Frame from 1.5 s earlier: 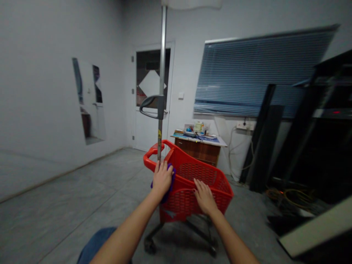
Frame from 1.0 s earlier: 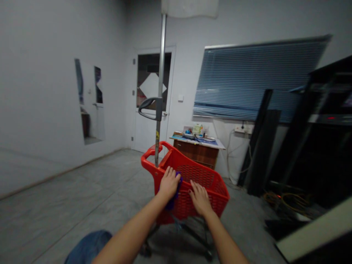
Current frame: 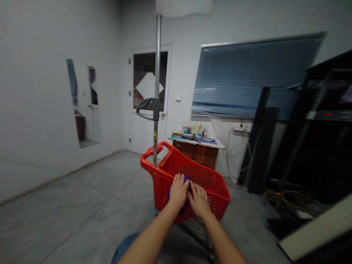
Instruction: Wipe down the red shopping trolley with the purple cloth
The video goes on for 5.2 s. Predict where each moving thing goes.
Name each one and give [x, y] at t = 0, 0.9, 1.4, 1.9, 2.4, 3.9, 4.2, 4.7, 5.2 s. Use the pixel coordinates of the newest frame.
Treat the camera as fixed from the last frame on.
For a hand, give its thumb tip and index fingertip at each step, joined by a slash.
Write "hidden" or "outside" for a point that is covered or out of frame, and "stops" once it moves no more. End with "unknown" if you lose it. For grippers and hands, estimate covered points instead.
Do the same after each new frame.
red shopping trolley: [187, 187] [187, 180] [184, 177] [186, 179] [184, 180] [178, 177] [178, 175] [177, 176] [176, 176]
purple cloth: [182, 193] [169, 178] [170, 183] [175, 184] [178, 189] [188, 196] [175, 184] [179, 192] [182, 194]
left hand: [186, 186]/[188, 180] [173, 169]/[174, 168] [171, 172]/[175, 169] [176, 175]/[178, 172] [180, 180]/[182, 176] [191, 187]/[192, 183] [179, 178]/[179, 175] [183, 183]/[184, 180] [185, 185]/[186, 181]
right hand: [188, 191]/[191, 182] [188, 184]/[189, 176] [187, 186]/[189, 177] [186, 185]/[188, 177] [190, 188]/[193, 180] [194, 197]/[199, 187] [194, 197]/[198, 187] [195, 200]/[197, 190] [195, 200]/[196, 189]

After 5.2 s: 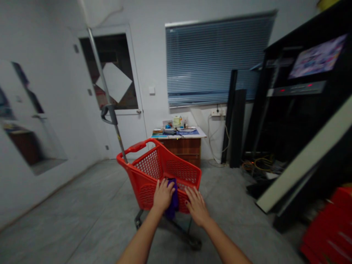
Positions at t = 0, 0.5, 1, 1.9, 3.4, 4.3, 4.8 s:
red shopping trolley: [162, 181] [163, 181] [161, 183] [160, 183] [164, 180] [172, 182] [173, 180]
purple cloth: [172, 198] [185, 202] [181, 208] [163, 217] [158, 211] [159, 217] [158, 209]
left hand: [174, 188]/[175, 183] [187, 193]/[188, 188] [181, 200]/[183, 194] [164, 202]/[168, 198] [155, 208]/[157, 199] [158, 204]/[159, 196] [158, 201]/[159, 194]
right hand: [186, 200]/[185, 188] [191, 198]/[191, 189] [191, 192]/[189, 188] [185, 196]/[184, 193] [175, 203]/[173, 196] [176, 209]/[176, 199] [176, 207]/[175, 199]

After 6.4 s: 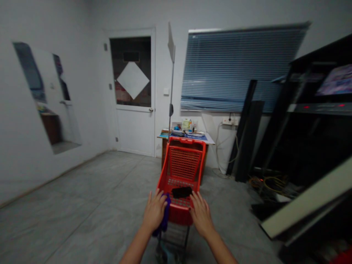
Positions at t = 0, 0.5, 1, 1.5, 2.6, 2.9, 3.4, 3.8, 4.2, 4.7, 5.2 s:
red shopping trolley: [181, 183] [182, 184] [186, 185] [191, 185] [188, 185] [185, 186] [185, 187] [185, 186] stops
purple cloth: [163, 215] [159, 212] [162, 220] [167, 220] [163, 204] [153, 210] [153, 213] [165, 204] [151, 201] [154, 207] [163, 205]
left hand: [166, 202]/[169, 197] [159, 199]/[162, 195] [164, 203]/[168, 199] [168, 205]/[172, 201] [168, 197]/[170, 190] [154, 197]/[156, 193] [156, 197]/[157, 191] [175, 189]/[175, 184] [161, 190]/[160, 182] [155, 188]/[157, 187] [166, 188]/[167, 187]
right hand: [189, 207]/[188, 196] [182, 213]/[183, 203] [183, 204]/[183, 193] [183, 208]/[184, 195] [173, 196]/[175, 188] [176, 194]/[178, 185] [183, 191]/[185, 183] [180, 191]/[182, 184] [176, 192]/[179, 183] [182, 189]/[185, 180] [189, 186]/[192, 178]

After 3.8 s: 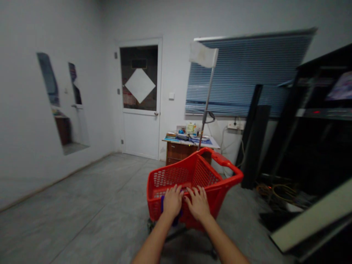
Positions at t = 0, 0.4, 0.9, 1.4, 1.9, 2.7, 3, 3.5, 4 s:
red shopping trolley: [190, 191] [189, 190] [187, 191] [187, 190] [185, 191] [186, 190] [185, 191] [183, 191] [182, 190]
purple cloth: [171, 208] [156, 204] [159, 211] [168, 209] [181, 205] [170, 206] [184, 203] [173, 203] [173, 202]
left hand: [180, 193]/[180, 187] [166, 193]/[165, 186] [161, 191]/[162, 190] [171, 192]/[172, 190] [183, 191]/[185, 186] [172, 192]/[174, 187] [184, 190]/[186, 186] [175, 188]/[177, 186] [174, 187]/[176, 184]
right hand: [185, 195]/[187, 188] [181, 196]/[184, 187] [187, 193]/[190, 185] [194, 191]/[197, 183] [191, 193]/[194, 185] [197, 192]/[200, 182] [193, 193]/[198, 183] [196, 194]/[200, 182] [200, 194]/[204, 182]

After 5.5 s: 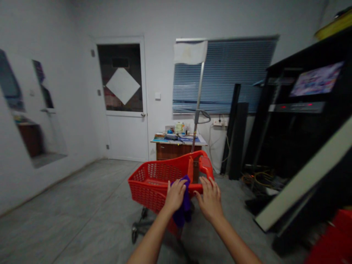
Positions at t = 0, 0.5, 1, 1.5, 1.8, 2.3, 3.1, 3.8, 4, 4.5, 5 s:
red shopping trolley: [172, 189] [172, 187] [172, 185] [173, 186] [174, 184] [174, 183] [176, 179] [180, 179] [181, 180] stops
purple cloth: [183, 202] [183, 200] [174, 196] [171, 196] [175, 197] [179, 198] [165, 193] [164, 188] [168, 187] [164, 189] [163, 188]
left hand: [184, 185]/[187, 181] [185, 184]/[190, 180] [176, 183]/[180, 179] [172, 182]/[177, 178] [176, 182]/[180, 178] [179, 185]/[183, 179] [163, 178]/[168, 176] [177, 183]/[177, 173] [171, 181]/[171, 172] [165, 178]/[166, 170] [163, 179]/[165, 171]
right hand: [196, 190]/[201, 177] [191, 191]/[198, 177] [193, 184]/[196, 172] [188, 188]/[195, 173] [194, 183]/[195, 170] [193, 183]/[195, 170] [195, 173]/[196, 164] [192, 180]/[197, 169] [197, 179]/[198, 169] [194, 182]/[196, 171] [191, 184]/[194, 173]

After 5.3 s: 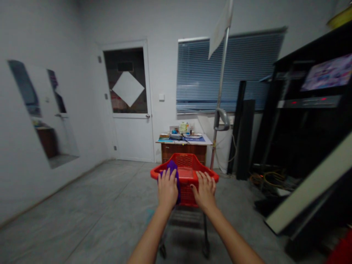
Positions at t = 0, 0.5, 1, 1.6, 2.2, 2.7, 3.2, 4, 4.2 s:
purple cloth: [173, 180] [174, 183] [172, 180] [169, 180] [167, 181] [162, 184] [161, 190] [159, 193] [158, 196]
left hand: [174, 179]/[176, 170] [177, 178]/[179, 170] [173, 177]/[175, 169] [171, 178]/[174, 170] [169, 181]/[172, 172] [161, 174]/[164, 167] [158, 179]/[163, 172] [156, 180]/[162, 174] [157, 186]/[162, 178]
right hand: [192, 183]/[197, 172] [196, 184]/[202, 172] [198, 187]/[205, 173] [190, 189]/[195, 174] [195, 186]/[197, 173] [191, 181]/[191, 175] [181, 186]/[185, 179] [177, 186]/[181, 179] [178, 184]/[179, 179]

